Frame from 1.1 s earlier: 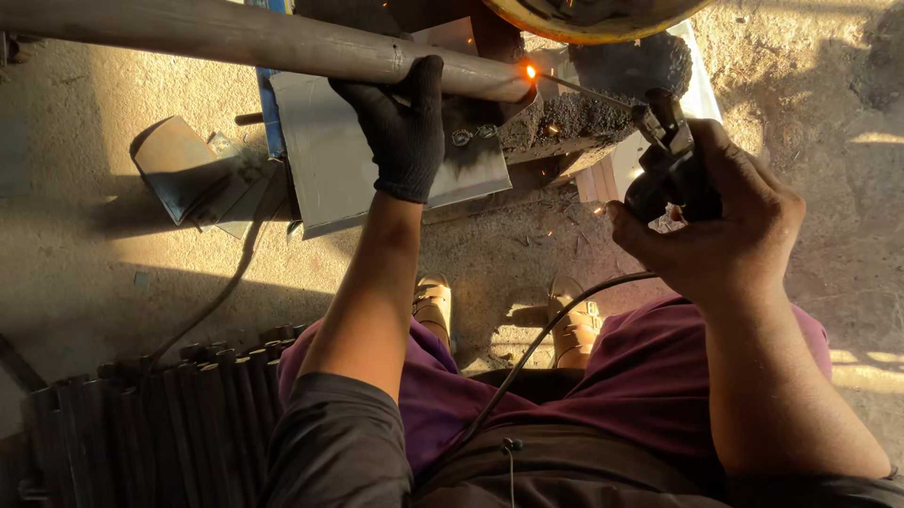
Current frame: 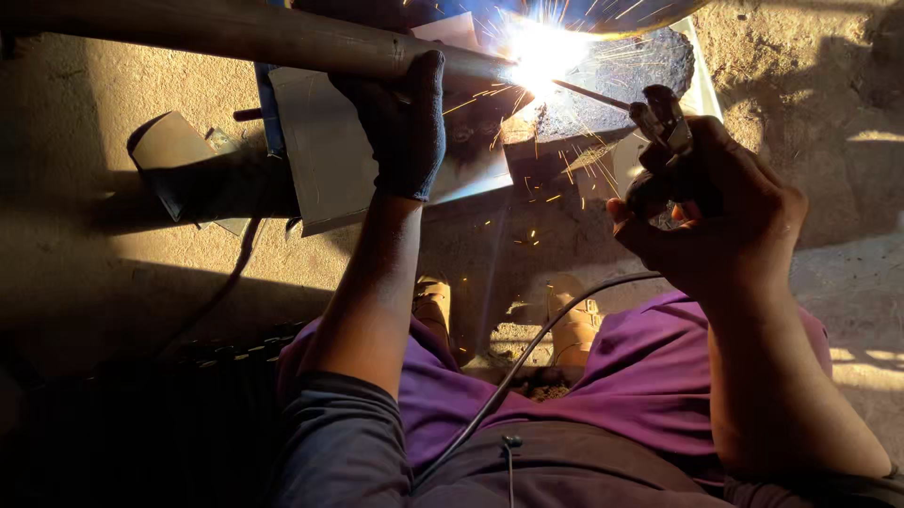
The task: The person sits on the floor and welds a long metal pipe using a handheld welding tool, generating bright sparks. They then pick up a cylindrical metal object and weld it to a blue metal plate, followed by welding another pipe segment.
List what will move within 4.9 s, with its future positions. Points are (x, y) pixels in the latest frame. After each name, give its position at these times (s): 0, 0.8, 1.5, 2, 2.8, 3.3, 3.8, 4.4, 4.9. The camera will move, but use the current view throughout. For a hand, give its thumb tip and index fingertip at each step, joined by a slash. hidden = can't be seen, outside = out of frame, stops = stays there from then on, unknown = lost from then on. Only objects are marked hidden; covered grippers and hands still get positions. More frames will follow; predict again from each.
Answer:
long metal pipe: (268, 37) (271, 42) (269, 43) (270, 44) (323, 48) (341, 54) (352, 56) (357, 59) (367, 59)
black welding electrode holder: (670, 155) (673, 168) (660, 167) (724, 144) (556, 262) (524, 255) (527, 248) stops
left hand: (435, 64)/(344, 39) (435, 67)/(343, 50) (431, 64)/(349, 46) (434, 64)/(355, 44) (343, 43)/(282, 18) (347, 46)/(300, 24) (347, 44)/(295, 20) (344, 42)/(298, 21) (350, 42)/(306, 27)
right hand: (620, 196)/(663, 152) (615, 200)/(664, 158) (606, 206)/(652, 144) (663, 170)/(715, 128) (529, 281)/(553, 231) (504, 277)/(526, 227) (505, 273)/(528, 221) (502, 267)/(514, 221) (506, 268)/(521, 221)

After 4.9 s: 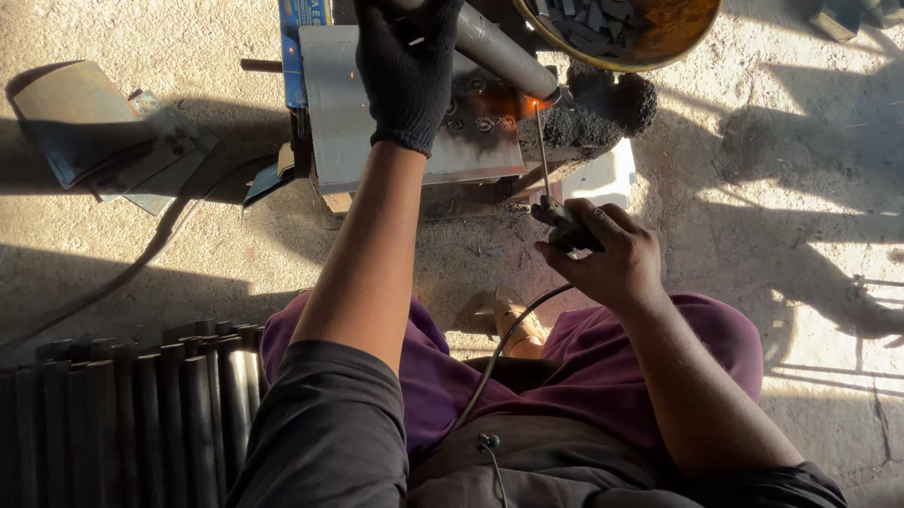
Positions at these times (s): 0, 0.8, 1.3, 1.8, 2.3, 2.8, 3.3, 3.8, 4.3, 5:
long metal pipe: (459, 28) (454, 34) (457, 37) (457, 33) (391, 3) outside outside (234, 8) (223, 9) (220, 0)
black welding electrode holder: (566, 226) (563, 231) (568, 224) (599, 226) (684, 206) (642, 210) (620, 188) (571, 171) (563, 173) (551, 176)
blue-grey metal plate with scorch marks: (418, 104) (418, 104) (418, 104) (418, 104) (395, 108) (338, 6) (520, 6) (513, 23) stops
left hand: (457, 5)/outside (448, 9)/outside (447, 10)/outside (442, 6)/outside outside (560, 8)/outside (498, 33)/(475, 15) (440, 72)/(417, 46) (436, 65)/(408, 42) (432, 60)/(407, 35)
right hand: (542, 246)/(571, 201) (536, 250)/(565, 204) (542, 245)/(572, 200) (567, 237)/(592, 217) (672, 200)/(688, 175) (639, 202)/(646, 177) (585, 215)/(623, 165) (541, 208)/(586, 147) (534, 205)/(578, 146) (523, 208)/(563, 154)

